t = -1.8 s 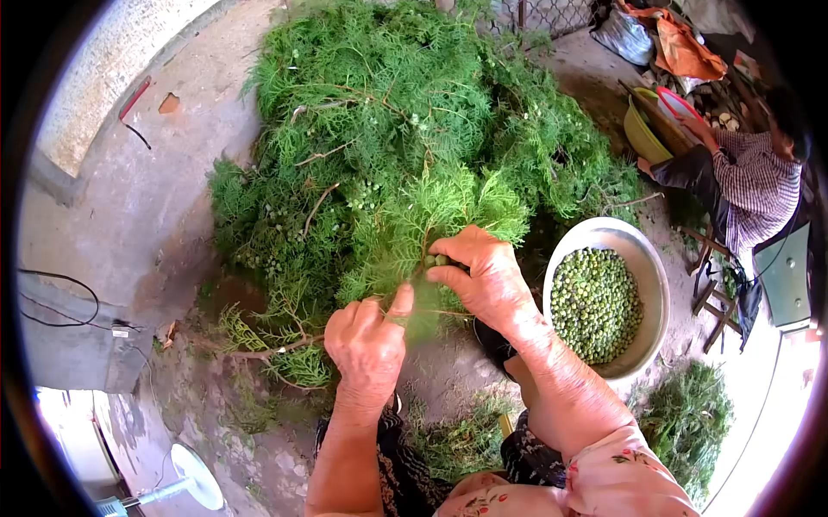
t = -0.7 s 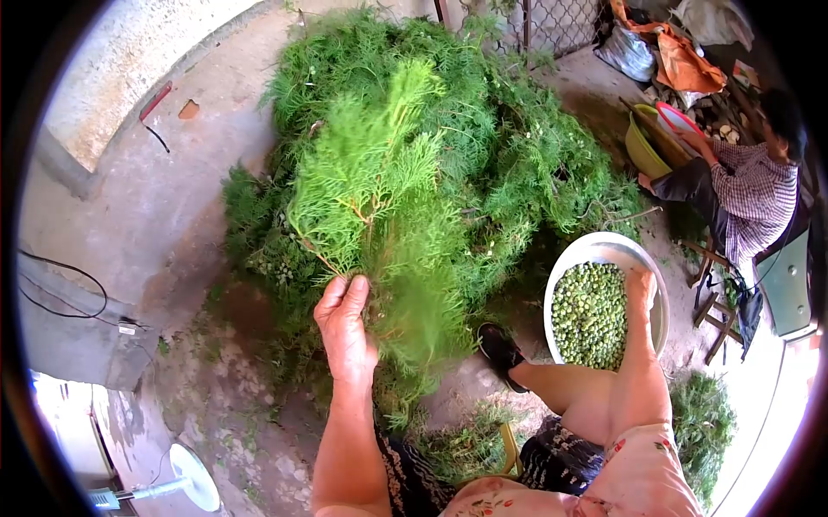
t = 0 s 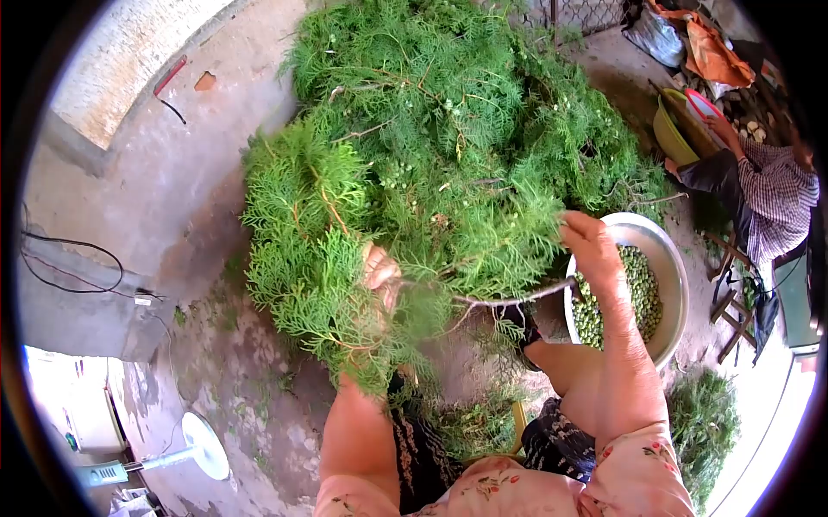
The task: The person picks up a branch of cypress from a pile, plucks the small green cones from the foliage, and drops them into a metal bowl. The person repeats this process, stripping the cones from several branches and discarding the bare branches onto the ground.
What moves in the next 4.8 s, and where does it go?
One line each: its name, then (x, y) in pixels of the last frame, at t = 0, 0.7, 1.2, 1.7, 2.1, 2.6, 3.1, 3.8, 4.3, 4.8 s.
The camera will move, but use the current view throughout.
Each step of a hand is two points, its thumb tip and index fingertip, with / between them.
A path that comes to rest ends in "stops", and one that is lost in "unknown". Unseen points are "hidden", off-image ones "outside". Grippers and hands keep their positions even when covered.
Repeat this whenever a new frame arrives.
large forked cypress branch: (382, 252) (358, 232) (371, 240) (393, 240) (392, 218) (352, 242) (348, 207) (414, 240) (524, 289) (562, 324)
left hand: (348, 246)/(352, 263) (380, 273)/(385, 256) (309, 246)/(317, 229) (254, 266)/(264, 254) (251, 258)/(274, 248) (308, 242)/(293, 242) (340, 241)/(309, 220) outside outside outside
right hand: (561, 230)/(555, 216) (442, 324)/(424, 254) (477, 288)/(462, 286) (515, 297)/(514, 295) (463, 273)/(454, 263) (432, 313)/(445, 277) (433, 291)/(428, 254) (456, 339)/(455, 311) (526, 393)/(531, 366) (561, 403)/(542, 379)

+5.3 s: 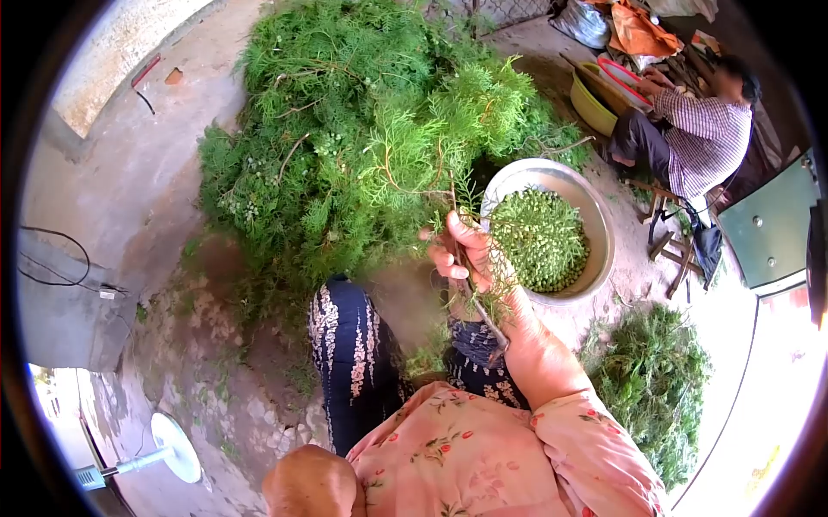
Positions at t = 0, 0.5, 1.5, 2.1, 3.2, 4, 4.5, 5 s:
large forked cypress branch: (450, 162) (443, 158) (432, 169) (431, 171) (439, 171) (667, 298) (649, 356) hidden
left hand: (355, 483)/(340, 447) (392, 457)/(390, 418) (504, 429)/(532, 389) (528, 450)/(562, 412) (519, 446)/(538, 401) (387, 289)/(391, 280) (292, 294)/(306, 279) (225, 288)/(232, 282)
right hand: (455, 213)/(430, 220) (444, 212)/(426, 218) (436, 213)/(425, 222) (437, 218)/(427, 226) (442, 215)/(420, 227) (661, 303)/(652, 310) (660, 360)/(657, 360) (543, 186)/(535, 178)

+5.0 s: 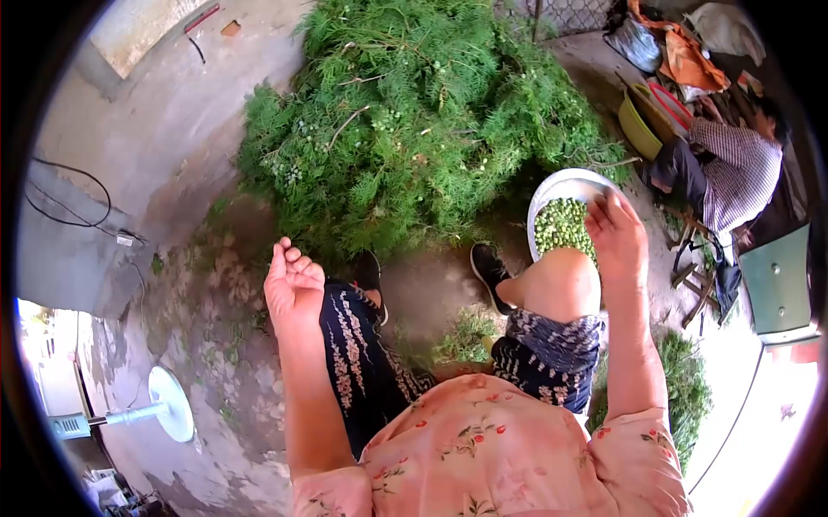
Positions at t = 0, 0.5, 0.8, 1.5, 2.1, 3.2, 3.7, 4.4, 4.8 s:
fan-shaped cypress branch: hidden hidden hidden hidden (410, 174) (353, 118) (358, 124) (382, 102) (372, 110)
left hand: (274, 246)/(284, 240) (306, 170)/(318, 169) (321, 149)/(334, 148) (329, 142)/(342, 138) (318, 144)/(328, 144) (327, 132)/(337, 127) (364, 125)/(367, 128) (356, 117)/(363, 120) (364, 131)/(358, 125)
right hand: (614, 198)/(606, 188) (458, 237)/(457, 239) (453, 239)/(459, 237) (416, 232)/(417, 240) (458, 196)/(460, 208) (439, 150)/(443, 135) (404, 178)/(403, 133) (407, 161)/(402, 166) (398, 179)/(396, 167)

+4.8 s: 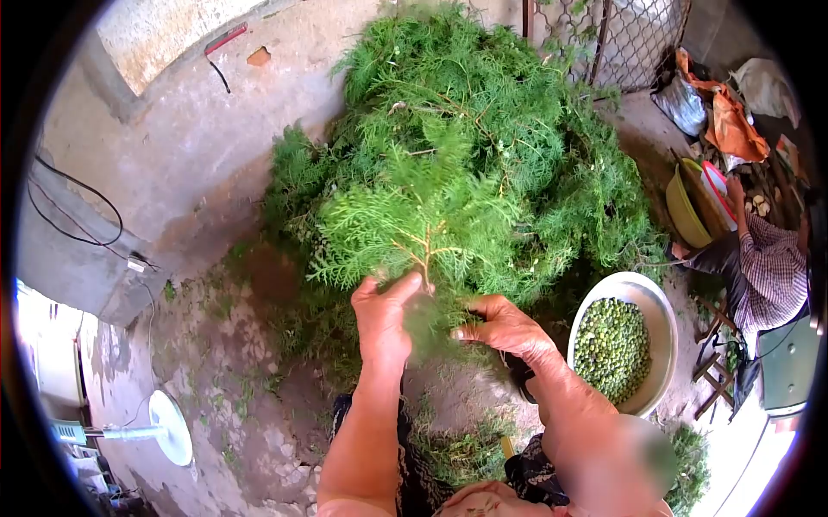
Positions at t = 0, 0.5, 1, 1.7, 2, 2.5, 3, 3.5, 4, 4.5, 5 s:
fan-shaped cypress branch: (428, 235) (476, 220) (508, 235) (708, 413) hidden hidden hidden hidden hidden hidden hidden
left hand: (418, 274)/(410, 262) (459, 310)/(456, 291) (400, 277)/(400, 270) (317, 289)/(322, 284) (293, 298)/(296, 294) (329, 331)/(331, 320) (421, 399)/(418, 378) (405, 404)/(406, 381) (378, 393)/(376, 372) (341, 361)/(339, 356) (348, 355)/(343, 342)
right hand: (452, 335)/(449, 305) (486, 283)/(485, 272) (527, 275)/(529, 261) (706, 439)/(711, 432) (701, 415)/(702, 411) (451, 357)/(449, 356) (420, 355)/(422, 351) (428, 351)/(429, 347) (431, 365)/(431, 358) (427, 378)/(426, 375) (433, 396)/(432, 393)

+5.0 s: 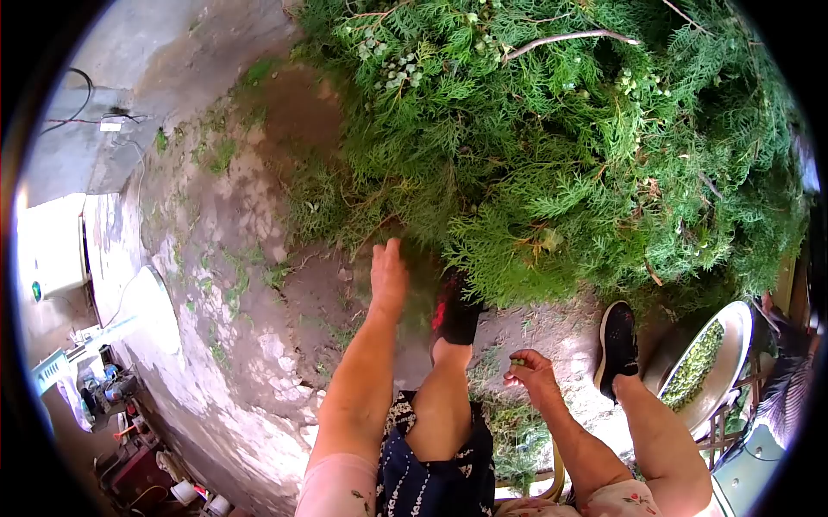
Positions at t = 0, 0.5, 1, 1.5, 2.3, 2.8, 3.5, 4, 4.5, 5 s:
handful of green cypress cones: (519, 364) (515, 362) (514, 363) (519, 355) (537, 422) outside outside hidden hidden hidden
left hand: (400, 265)/(397, 242) (382, 261)/(379, 260) (399, 231)/(393, 221) (407, 239)/(403, 227) (495, 444)/(506, 423) outside unknown
right hand: (512, 366)/(511, 359) (514, 363)/(511, 355) (512, 363)/(510, 355) (515, 354)/(512, 348) (584, 397)/(547, 391) outside (713, 505)/(701, 513) (735, 451)/(732, 444) (682, 335)/(692, 311) (667, 279)/(674, 259)

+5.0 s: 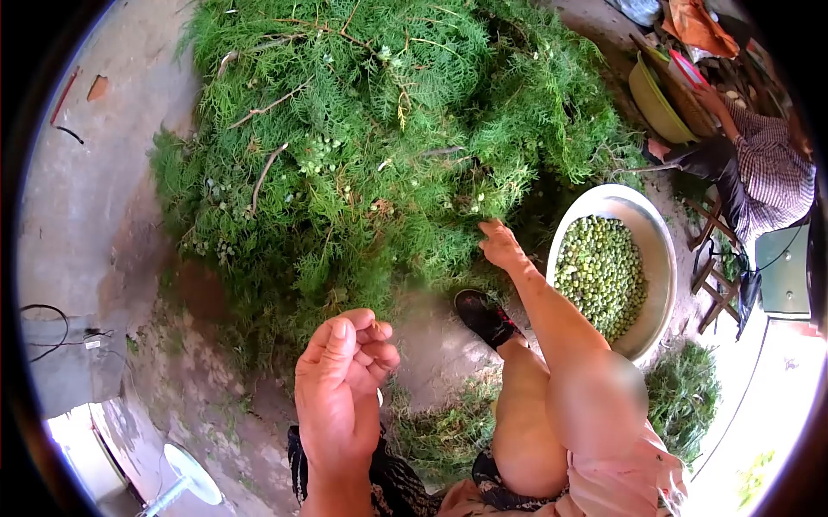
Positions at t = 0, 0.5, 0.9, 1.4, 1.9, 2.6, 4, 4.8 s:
small cypress sprig: (476, 209) (426, 245) (300, 332) (334, 346) (345, 357) (375, 363) hidden hidden
left hand: (337, 322)/(364, 317) (368, 319)/(358, 295) (305, 350)/(309, 336) (341, 376)/(342, 355) (354, 382)/(364, 382) (382, 362)/(383, 355) (411, 398)/(400, 359) (459, 391)/(449, 375)
right hand: (480, 242)/(479, 222) (449, 312)/(432, 276) (354, 420)/(338, 390) (363, 371)/(339, 343) (386, 351)/(369, 343) (393, 353)/(379, 343) (637, 208)/(632, 192) (502, 254)/(502, 242)

